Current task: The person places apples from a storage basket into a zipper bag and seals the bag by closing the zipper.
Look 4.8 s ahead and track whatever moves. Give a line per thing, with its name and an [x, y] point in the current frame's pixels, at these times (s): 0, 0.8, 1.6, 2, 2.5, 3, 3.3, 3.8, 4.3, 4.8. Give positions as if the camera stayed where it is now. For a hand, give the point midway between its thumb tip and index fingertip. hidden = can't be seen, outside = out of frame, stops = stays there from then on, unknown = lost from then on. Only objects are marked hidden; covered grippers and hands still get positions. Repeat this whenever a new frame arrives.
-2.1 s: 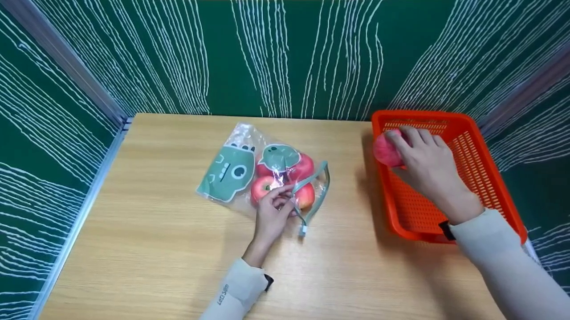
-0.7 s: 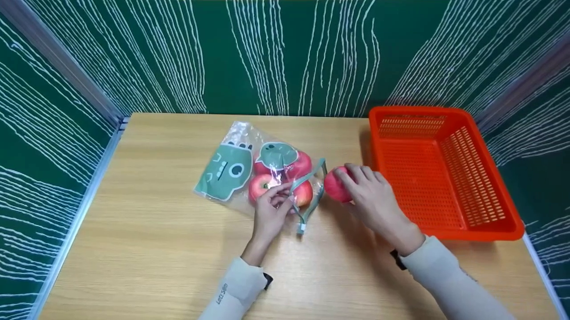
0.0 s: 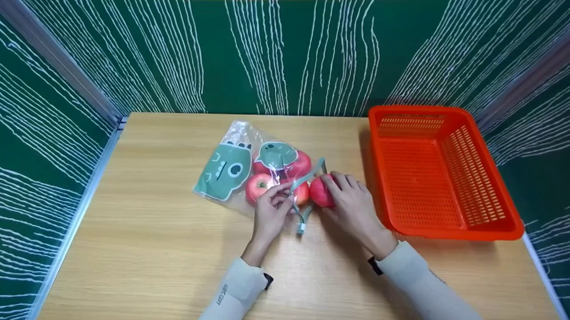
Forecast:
pinkish-red apple: [324, 190] [310, 191] [305, 194] stops
right hand: [333, 192] [321, 191] [315, 193] [313, 191] [310, 192] [311, 193] [314, 195] [322, 190] [336, 173] [335, 164]

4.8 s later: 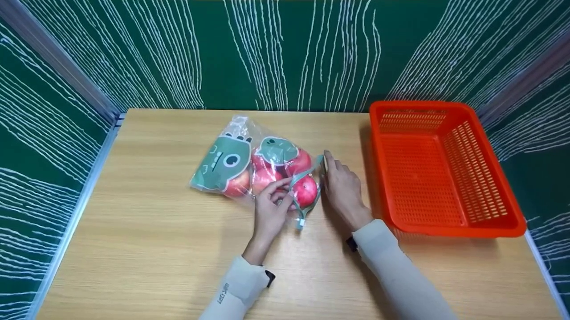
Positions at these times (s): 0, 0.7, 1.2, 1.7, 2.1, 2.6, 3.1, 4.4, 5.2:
pinkish-red apple: [304, 191] [304, 191] [303, 194] [303, 194] [302, 193] [295, 189] [287, 187] [271, 182] [276, 184]
clear zipper bag with green dinosaur print: [259, 167] [259, 168] [259, 167] [260, 167] [260, 167] [261, 167] [263, 167] [272, 168] [271, 168]
left hand: [304, 185] [303, 184] [301, 184] [300, 183] [297, 179] [288, 173] [274, 166] [265, 155] [267, 163]

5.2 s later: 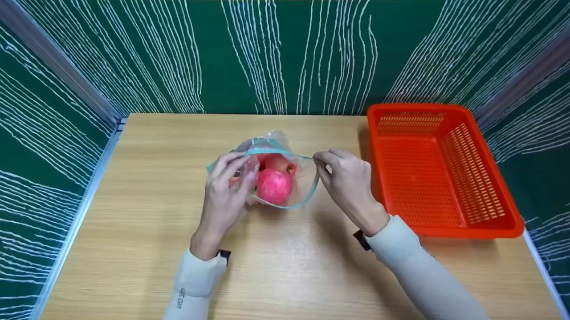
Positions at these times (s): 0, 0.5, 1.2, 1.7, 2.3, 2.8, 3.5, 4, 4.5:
pinkish-red apple: [274, 186] [276, 184] [281, 180] [285, 178] [278, 172] [280, 161] [287, 154] [294, 150] [305, 151]
clear zipper bag with green dinosaur print: [270, 171] [268, 169] [268, 169] [268, 168] [267, 166] [266, 161] [274, 156] [280, 150] [289, 150]
left hand: [266, 165] [263, 181] [255, 185] [256, 182] [243, 177] [225, 167] [230, 145] [230, 133] [233, 129]
right hand: [327, 156] [329, 150] [329, 155] [334, 162] [335, 159] [344, 144] [359, 126] [372, 115] [382, 107]

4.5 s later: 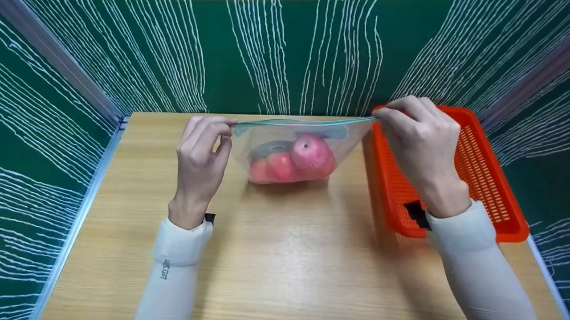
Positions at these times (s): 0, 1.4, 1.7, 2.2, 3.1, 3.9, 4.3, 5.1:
pinkish-red apple: [310, 153] [317, 157] [320, 160] [322, 171] [311, 205] [313, 203] [312, 203] [317, 188]
clear zipper bag with green dinosaur print: [294, 151] [300, 157] [303, 159] [304, 164] [301, 193] [302, 192] [301, 193] [299, 176]
left hand: [238, 130] [244, 139] [249, 143] [251, 140] [263, 143] [268, 140] [267, 139] [254, 129]
right hand: [388, 109] [395, 107] [397, 108] [388, 121] [327, 150] [270, 142] [271, 138] [304, 132]

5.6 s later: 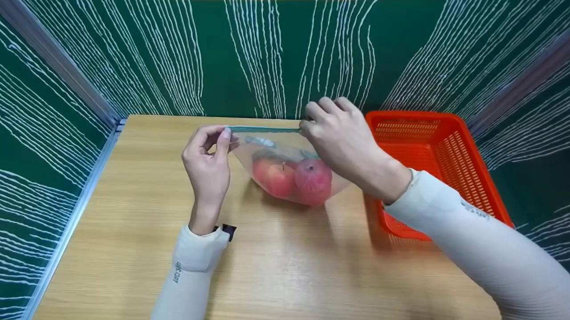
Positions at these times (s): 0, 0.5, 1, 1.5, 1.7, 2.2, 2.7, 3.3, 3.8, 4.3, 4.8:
pinkish-red apple: [312, 177] [312, 175] [312, 174] [311, 174] [311, 174] [310, 173] [311, 172] [309, 171] [308, 171] [311, 174] [313, 195]
clear zipper bag with green dinosaur print: [291, 168] [292, 166] [291, 165] [290, 165] [290, 165] [290, 165] [290, 164] [290, 164] [290, 164] [293, 167] [295, 187]
left hand: [242, 129] [241, 128] [238, 128] [236, 128] [235, 128] [234, 128] [232, 128] [229, 128] [227, 129] [231, 139] [240, 176]
right hand: [315, 126] [321, 123] [327, 123] [333, 122] [335, 123] [345, 124] [354, 125] [364, 126] [373, 126] [378, 132] [383, 171]

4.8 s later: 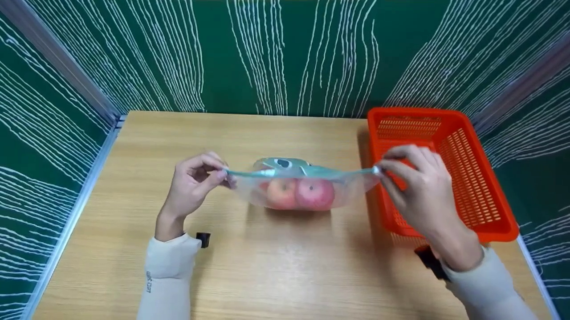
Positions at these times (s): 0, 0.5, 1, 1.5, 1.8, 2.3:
pinkish-red apple: [314, 193] [308, 218] hidden hidden hidden hidden
clear zipper bag with green dinosaur print: [297, 184] [293, 207] [288, 241] [290, 241] [289, 240] hidden
left hand: [241, 173] [238, 219] [251, 193] [261, 179] [263, 180] unknown
right hand: [387, 168] [377, 238] [356, 221] [343, 189] [341, 188] unknown

